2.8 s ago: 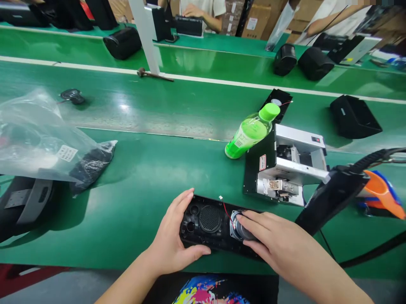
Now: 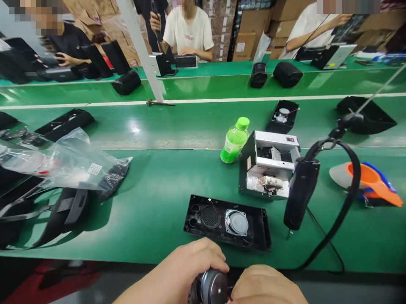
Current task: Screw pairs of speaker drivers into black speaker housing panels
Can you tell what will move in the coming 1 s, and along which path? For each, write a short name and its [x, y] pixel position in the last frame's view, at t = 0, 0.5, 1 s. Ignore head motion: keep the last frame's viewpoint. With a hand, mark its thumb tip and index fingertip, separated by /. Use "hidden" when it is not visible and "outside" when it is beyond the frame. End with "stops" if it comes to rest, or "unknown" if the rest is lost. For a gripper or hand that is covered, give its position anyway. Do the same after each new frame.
round speaker driver with red wire: [213, 287] [163, 229] [203, 217]
left hand: outside/[228, 278] [169, 238]/[166, 210] [207, 226]/[209, 206]

